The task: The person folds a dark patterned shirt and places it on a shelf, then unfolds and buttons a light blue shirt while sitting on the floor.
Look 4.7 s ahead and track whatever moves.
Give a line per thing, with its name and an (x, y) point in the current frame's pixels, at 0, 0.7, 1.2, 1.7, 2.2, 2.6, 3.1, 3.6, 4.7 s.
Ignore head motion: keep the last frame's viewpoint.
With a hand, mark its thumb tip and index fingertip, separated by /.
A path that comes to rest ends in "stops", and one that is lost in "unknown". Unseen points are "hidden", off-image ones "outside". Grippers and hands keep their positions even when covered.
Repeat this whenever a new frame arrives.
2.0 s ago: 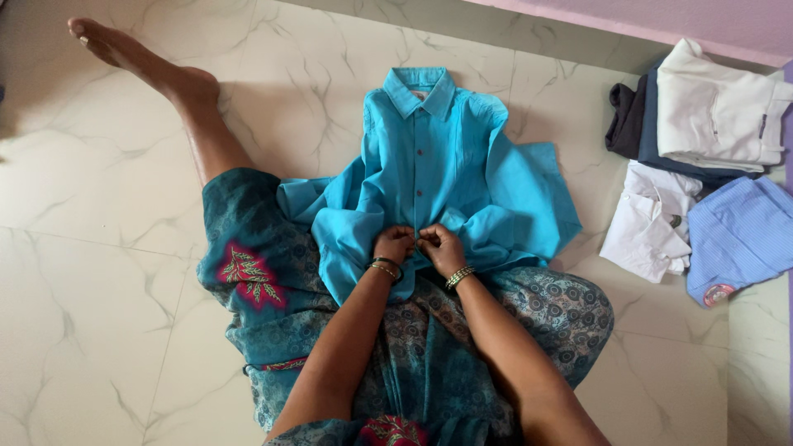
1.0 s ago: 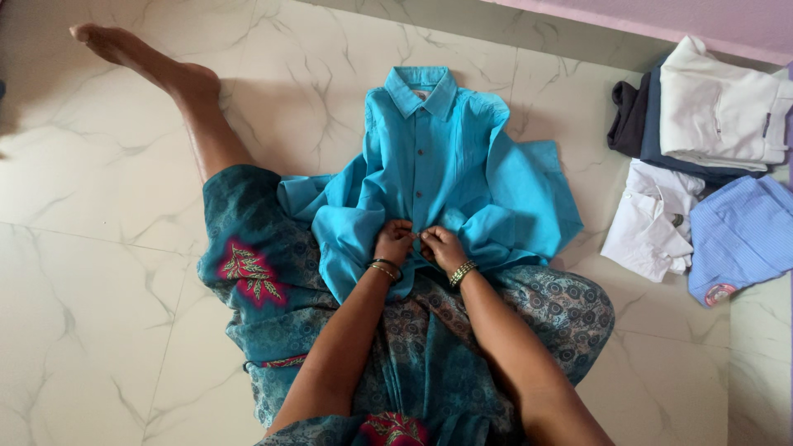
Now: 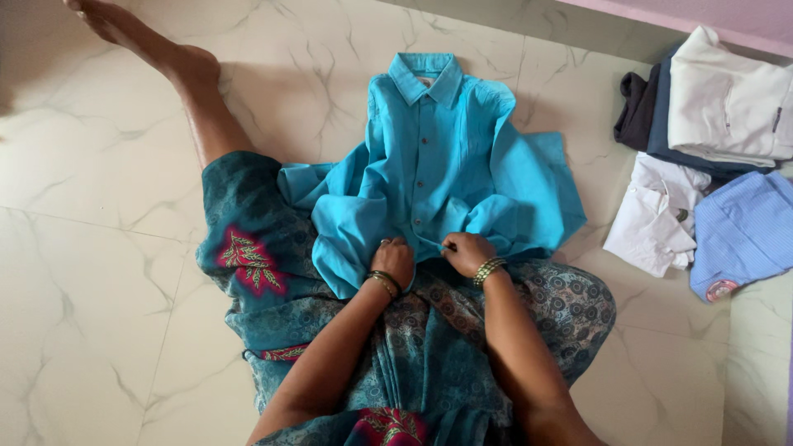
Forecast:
left hand: (407, 258)/(406, 259) (424, 254)/(424, 253) (424, 251)/(420, 243) (425, 253)/(422, 241) (425, 251)/(421, 242) (426, 251)/(421, 242) (423, 250)/(422, 241) (420, 246)/(417, 235) (425, 246)/(418, 229)
right hand: (440, 253)/(444, 249) (442, 254)/(443, 249) (430, 251)/(431, 240) stops

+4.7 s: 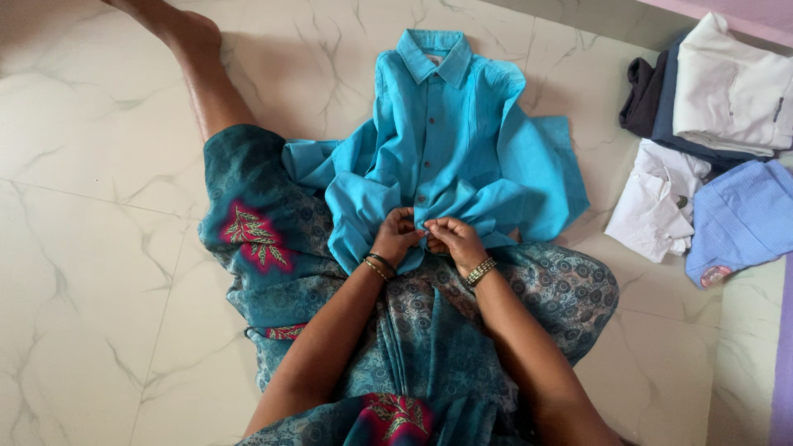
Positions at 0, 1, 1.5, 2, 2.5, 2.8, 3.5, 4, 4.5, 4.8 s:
left hand: (423, 231)/(417, 214) (413, 219)/(419, 206) (414, 216)/(416, 214) (410, 219)/(410, 220) (425, 217)/(422, 216) (426, 218)/(424, 217) (423, 215)/(422, 215) (424, 218)/(422, 217) (424, 212)/(423, 218) (428, 219)/(426, 220)
right hand: (433, 227)/(428, 226) (466, 161)/(461, 155) (472, 202)/(475, 197) (439, 229)/(440, 213) (445, 211)/(445, 215) (434, 216)/(435, 214) (435, 216)/(432, 213) (432, 220)/(431, 216) stops

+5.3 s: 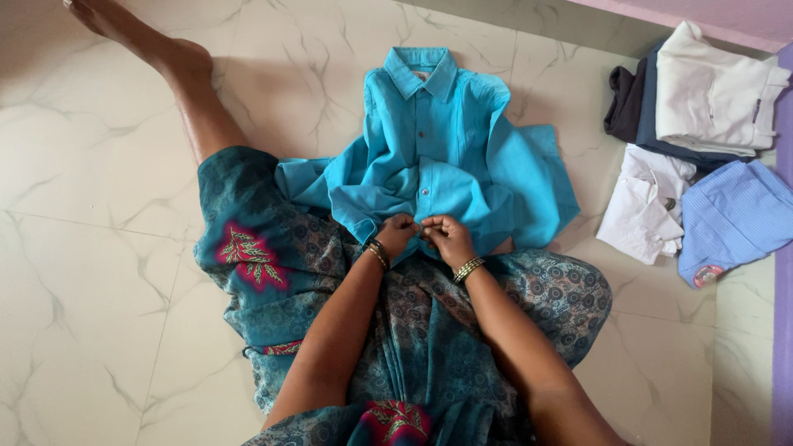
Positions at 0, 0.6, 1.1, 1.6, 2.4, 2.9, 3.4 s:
turquoise button-up shirt: (428, 171) (427, 169) (426, 168) (427, 170) (432, 180) (435, 189) (434, 188)
left hand: (418, 226)/(417, 227) (413, 218)/(414, 217) (406, 211)/(406, 210) (405, 212)/(405, 211) (450, 287)/(441, 287) (444, 305)/(434, 293) (457, 255)/(450, 244)
right hand: (426, 229)/(423, 224) (425, 245)/(423, 242) (435, 227)/(434, 234) (447, 233)/(443, 243) (466, 229)/(458, 227) (446, 242)/(448, 237) (420, 259)/(416, 237)

